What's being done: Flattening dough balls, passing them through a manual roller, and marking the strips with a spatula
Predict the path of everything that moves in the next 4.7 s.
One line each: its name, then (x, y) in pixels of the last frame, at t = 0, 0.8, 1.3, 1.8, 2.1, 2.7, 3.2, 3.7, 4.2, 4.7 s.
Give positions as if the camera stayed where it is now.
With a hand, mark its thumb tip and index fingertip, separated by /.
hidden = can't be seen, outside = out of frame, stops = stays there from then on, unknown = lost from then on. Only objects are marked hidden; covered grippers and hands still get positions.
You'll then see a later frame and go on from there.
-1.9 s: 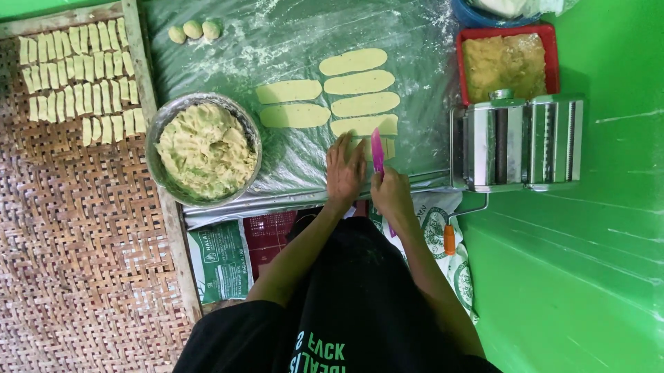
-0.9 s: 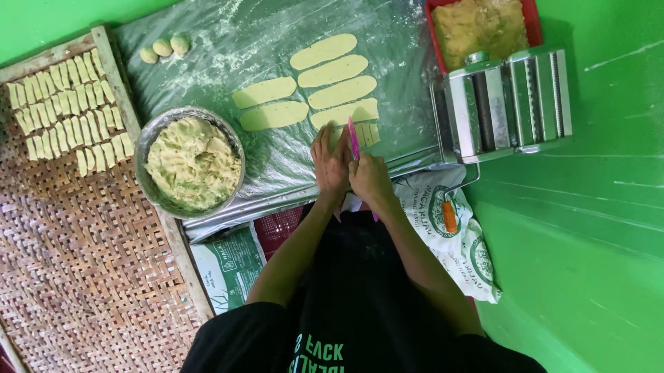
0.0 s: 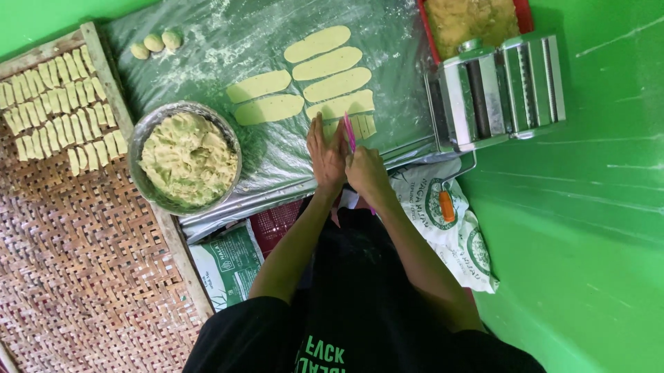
pink plastic spatula: (353, 148) (351, 166) (355, 170) (358, 176) (351, 155) (346, 147) (341, 151) (344, 153) (345, 158) (346, 164)
right hand: (350, 158)/(352, 166) (349, 172)/(353, 183) (353, 176)/(355, 189) (355, 183)/(356, 192) (345, 160)/(346, 169) (342, 154)/(345, 164) (333, 158)/(338, 170) (340, 156)/(345, 166) (343, 165)/(350, 173) (340, 172)/(346, 178)

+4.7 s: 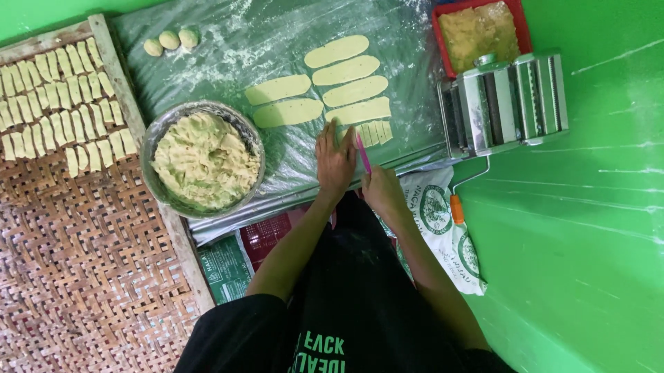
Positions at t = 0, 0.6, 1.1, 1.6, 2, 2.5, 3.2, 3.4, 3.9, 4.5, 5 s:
pink plastic spatula: (368, 170) (371, 179) (369, 175) (371, 168) (365, 156) (365, 155) (373, 174) (366, 162) (359, 155) (359, 157) (358, 162)
right hand: (364, 177)/(366, 184) (368, 184)/(373, 189) (367, 178)/(371, 185) (366, 176)/(367, 184) (364, 158)/(366, 169) (365, 153)/(366, 166) (370, 178)/(372, 187) (361, 168)/(363, 177) (357, 160)/(361, 168) (356, 163)/(357, 176) (356, 167)/(359, 179)

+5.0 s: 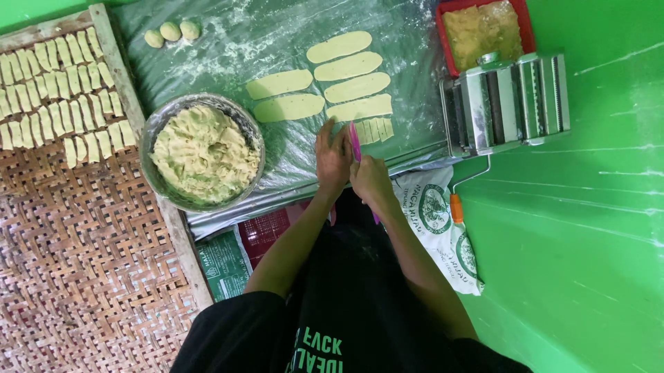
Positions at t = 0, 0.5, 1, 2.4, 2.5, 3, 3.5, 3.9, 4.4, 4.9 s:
right hand: (355, 163)/(358, 175) (354, 170)/(358, 177) (352, 175)/(363, 168) (351, 176)/(356, 179) (354, 172)/(359, 176) (353, 165)/(357, 169) (351, 167)/(357, 165) stops

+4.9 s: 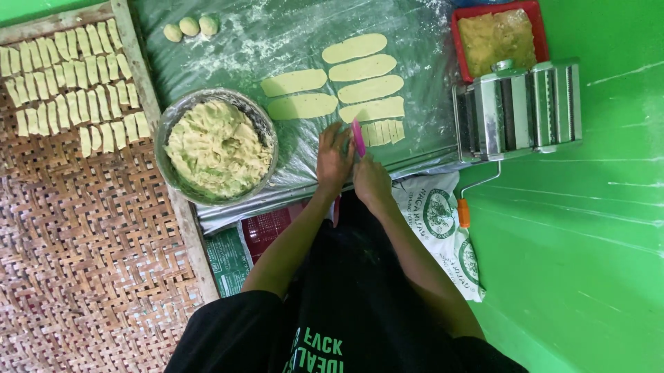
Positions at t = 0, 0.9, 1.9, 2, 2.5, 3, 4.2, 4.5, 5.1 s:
pink plastic spatula: (362, 155) (366, 166) (381, 177) (401, 177) (425, 175) (419, 143) (398, 130) (400, 124) (400, 132)
left hand: (352, 140)/(350, 131) (351, 141)/(348, 132) (345, 143)/(345, 132) (345, 142)/(344, 132) (350, 147)/(349, 136) (389, 127)/(390, 115) (387, 122)/(389, 112) stops
right hand: (357, 164)/(365, 161) (358, 182)/(364, 183) (374, 184)/(377, 198) (391, 180)/(390, 195) (422, 178)/(419, 182) (417, 146)/(418, 148) (392, 142)/(397, 142) stops

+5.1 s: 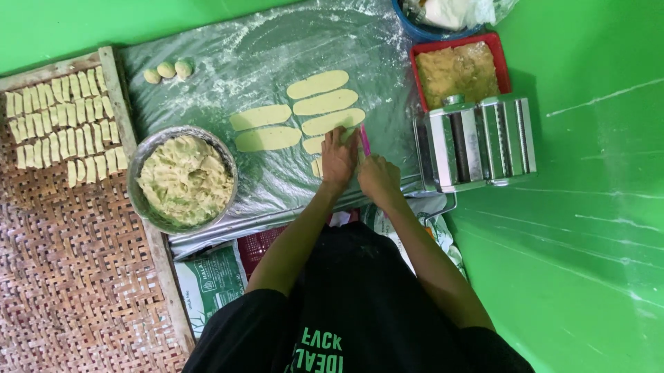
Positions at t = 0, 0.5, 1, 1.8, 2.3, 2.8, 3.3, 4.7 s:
pink plastic spatula: (368, 156) (368, 160) (365, 159) (367, 167) (369, 170) (373, 171) (385, 166) (390, 183)
right hand: (363, 164)/(369, 169) (362, 171)/(368, 174) (362, 166)/(365, 181) (365, 181)/(369, 183) (371, 181)/(373, 185) (374, 184)/(378, 190) (384, 168)/(387, 177) (388, 181)/(388, 196)

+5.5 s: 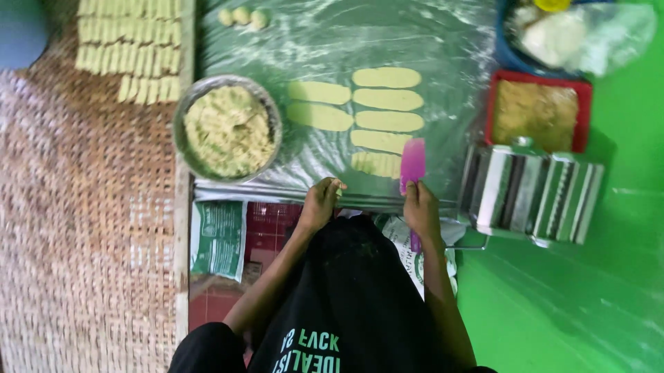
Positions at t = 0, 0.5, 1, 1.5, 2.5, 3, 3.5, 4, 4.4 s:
pink plastic spatula: (413, 183) (377, 168) (396, 180) (388, 173) (387, 170) (384, 173) (379, 177) (381, 187) (385, 193)
small dough scrap: (339, 192) (289, 183) hidden hidden hidden hidden hidden hidden hidden
left hand: (337, 183)/(345, 189) (289, 187)/(287, 173) (242, 164)/(248, 157) (257, 154)/(263, 144) (381, 162)/(389, 146) (375, 162)/(384, 150) stops
right hand: (408, 184)/(404, 195) (375, 171)/(371, 181) (391, 178)/(395, 188) (382, 175)/(386, 187) (379, 183)/(384, 188) (374, 184)/(379, 193) (371, 184)/(376, 195) (375, 191)/(382, 204) (378, 201)/(383, 212)

